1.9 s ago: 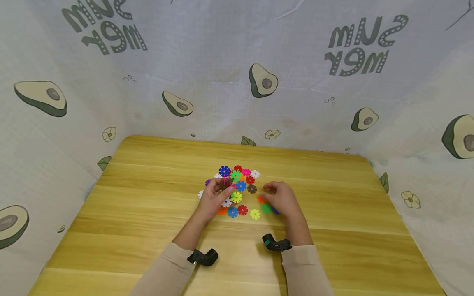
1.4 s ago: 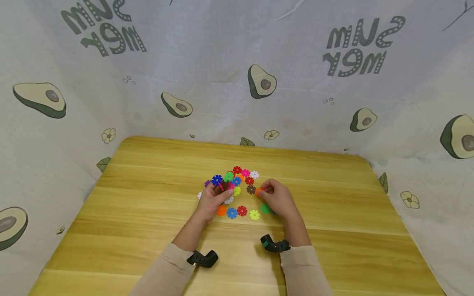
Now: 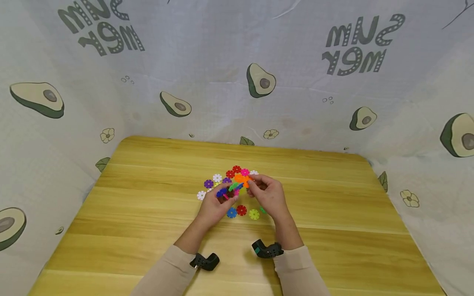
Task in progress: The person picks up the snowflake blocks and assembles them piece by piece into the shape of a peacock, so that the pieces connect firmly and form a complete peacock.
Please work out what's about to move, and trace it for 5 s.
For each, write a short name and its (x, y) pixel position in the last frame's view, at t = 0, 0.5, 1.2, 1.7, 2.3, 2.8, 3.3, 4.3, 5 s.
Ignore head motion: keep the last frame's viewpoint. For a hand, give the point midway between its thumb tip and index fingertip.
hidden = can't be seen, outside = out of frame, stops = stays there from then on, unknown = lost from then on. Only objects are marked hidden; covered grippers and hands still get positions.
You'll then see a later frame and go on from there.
multicolored snowflake block assembly: (233, 191) (232, 190) (234, 189) (237, 196) (237, 196) (237, 197) (238, 198) (238, 196) (240, 200)
orange snowflake block: (246, 181) (245, 180) (236, 172) (239, 179) (239, 180) (240, 180) (241, 181) (241, 180) (248, 185)
brown snowflake block: hidden hidden (254, 189) (249, 180) (248, 182) (246, 183) (247, 183) (247, 184) hidden
red snowflake block: (249, 180) (249, 180) (249, 180) hidden hidden hidden hidden hidden (254, 194)
left hand: (246, 193) (243, 191) (239, 186) (246, 194) (247, 193) (246, 193) (247, 196) (244, 192) (247, 194)
right hand: (256, 182) (259, 177) (261, 190) (261, 180) (259, 182) (256, 183) (259, 183) (261, 190) (260, 191)

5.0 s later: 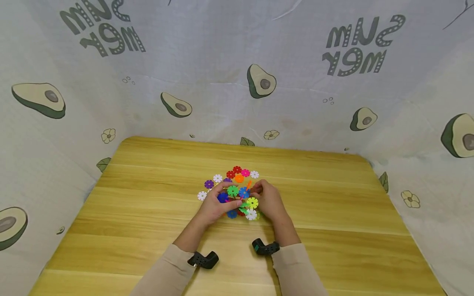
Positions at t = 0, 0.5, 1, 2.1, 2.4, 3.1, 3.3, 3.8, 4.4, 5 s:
multicolored snowflake block assembly: (240, 201) (242, 206) (242, 206) (238, 203) (228, 187) (240, 206) (239, 206) (238, 207) (227, 187) (226, 185)
orange snowflake block: (249, 186) (254, 193) (254, 194) (250, 189) (232, 171) (252, 193) (252, 195) (252, 196) (230, 170) (226, 169)
red snowflake block: (254, 194) (252, 187) (250, 189) (248, 185) (251, 194) (250, 188) (249, 189) (247, 191) (223, 171) (219, 173)
blue snowflake block: (232, 213) (232, 213) (232, 213) (232, 213) (232, 213) (232, 213) (232, 213) (232, 213) (232, 213) (238, 200)
left hand: (248, 194) (249, 201) (249, 200) (243, 194) (230, 184) (246, 199) (247, 200) (244, 200) (231, 186) (232, 183)
right hand: (260, 191) (262, 184) (259, 188) (258, 184) (252, 198) (261, 186) (260, 187) (257, 189) (243, 196) (248, 197)

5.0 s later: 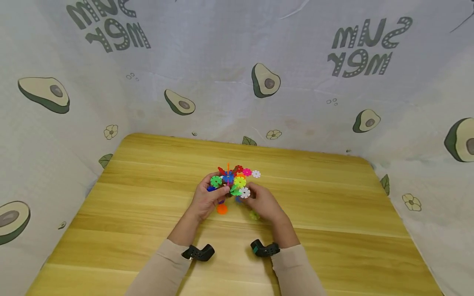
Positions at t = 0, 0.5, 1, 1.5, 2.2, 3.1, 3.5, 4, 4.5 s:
orange snowflake block: (228, 168) (230, 171) (232, 174) (232, 175) (223, 167) (217, 164) (219, 164) (223, 167) (222, 168)
red snowflake block: (221, 171) (224, 173) (225, 175) (225, 175) (217, 170) (211, 169) (212, 168) stops
blue snowflake block: (239, 199) (252, 181) (251, 182) (250, 185) (242, 174) (238, 169) (238, 170) stops
orange snowflake block: (222, 209) (222, 209) (222, 209) (222, 209) (222, 209) (232, 202) (247, 178) stops
left hand: (234, 182) (239, 188) (240, 190) (240, 190) (234, 183) (229, 178) (232, 179) stops
right hand: (249, 196) (265, 180) (263, 181) (261, 183) (255, 181) (238, 203) (257, 182) stops

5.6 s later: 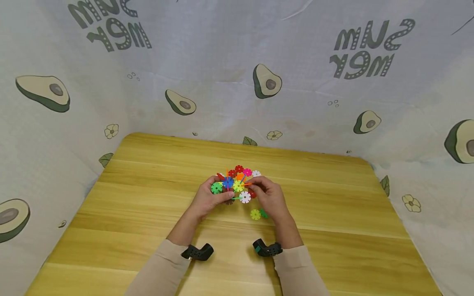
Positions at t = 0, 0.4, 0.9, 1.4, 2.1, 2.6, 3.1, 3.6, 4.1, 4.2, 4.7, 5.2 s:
orange snowflake block: (228, 174) (220, 169) (220, 166) (230, 168) (239, 174) (239, 171) (238, 171) (239, 172) (239, 173) (240, 174) (239, 181) (241, 190)
brown snowflake block: (227, 169) (227, 169) (227, 167) (233, 171) (241, 178) (241, 177) (240, 177) (241, 178) (241, 179) (241, 180) (239, 188) (238, 196)
red snowflake block: (220, 177) (215, 174) (214, 170) (223, 169) (233, 169) (231, 167) (231, 167) (231, 168) (232, 168) (234, 169) (237, 175) (241, 182)
blue snowflake block: hidden hidden (240, 169) (247, 177) (245, 191) (245, 190) (243, 191) (243, 193) (242, 195) (243, 195) (234, 201) (230, 207)
orange snowflake block: (248, 186) (243, 179) (242, 177) (249, 185) (241, 197) (242, 195) (240, 197) (239, 198) (237, 199) (238, 199) (227, 203) (224, 209)
yellow snowflake block: (255, 215) (255, 215) (253, 210) (260, 183) (245, 184) (246, 183) (243, 184) (242, 186) (240, 187) (242, 187) (237, 194) (234, 202)
left hand: (238, 188) (233, 184) (231, 182) (234, 183) (228, 176) (230, 177) stops
right hand: (257, 186) (262, 197) (261, 213) (268, 184) (255, 186) (257, 184) (255, 186) (254, 187) (252, 188) (255, 187) (275, 202) (274, 204)

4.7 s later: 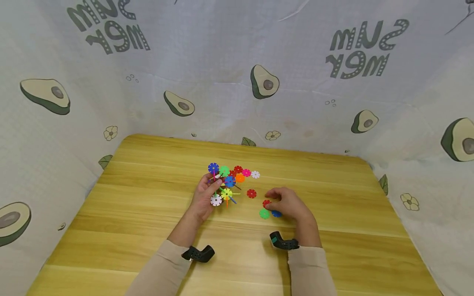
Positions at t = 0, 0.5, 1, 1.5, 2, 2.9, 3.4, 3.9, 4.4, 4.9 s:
multicolored snowflake block assembly: (223, 185) (225, 189) (228, 193) (231, 197) (231, 198) (231, 200) (229, 197) (230, 198) (232, 202) (232, 204)
orange snowflake block: (238, 181) (240, 190) (244, 196) (246, 204) (246, 205) (246, 207) (244, 203) (244, 204) (246, 213) (246, 215)
brown snowflake block: (238, 187) (237, 196) (241, 201) (242, 208) (241, 210) (241, 211) (239, 208) (240, 209) (241, 217) (240, 219)
red snowflake block: (236, 175) (240, 182) (243, 188) hidden hidden (247, 200) (244, 196) (245, 197) (249, 206) (248, 208)
blue snowflake block: (233, 201) (229, 207) (233, 212) (231, 217) (231, 219) (230, 219) (230, 218) (230, 218) (229, 223) (229, 225)
orange snowflake block: (227, 203) (223, 209) (226, 212) (225, 217) (224, 218) (224, 218) (224, 218) (224, 218) (223, 221) (223, 224)
yellow snowflake block: (236, 194) (233, 202) (237, 207) (237, 214) (236, 215) (236, 216) (235, 213) (235, 214) (236, 221) (235, 223)
red snowflake block: (267, 204) (266, 201) (262, 189) (249, 184) (248, 185) (248, 189) (244, 185) (245, 186) hidden hidden
green snowflake block: (264, 214) (264, 214) (264, 214) (264, 214) (264, 214) (264, 214) (263, 211) (259, 200) (249, 188) (249, 189)
left hand: (228, 178) (231, 179) (236, 186) (240, 190) (241, 191) (241, 193) (238, 190) (239, 192) (244, 198) (246, 198)
right hand: (274, 202) (273, 204) (270, 192) (260, 185) (256, 187) (259, 191) (271, 212) (269, 201) (262, 187) (261, 189)

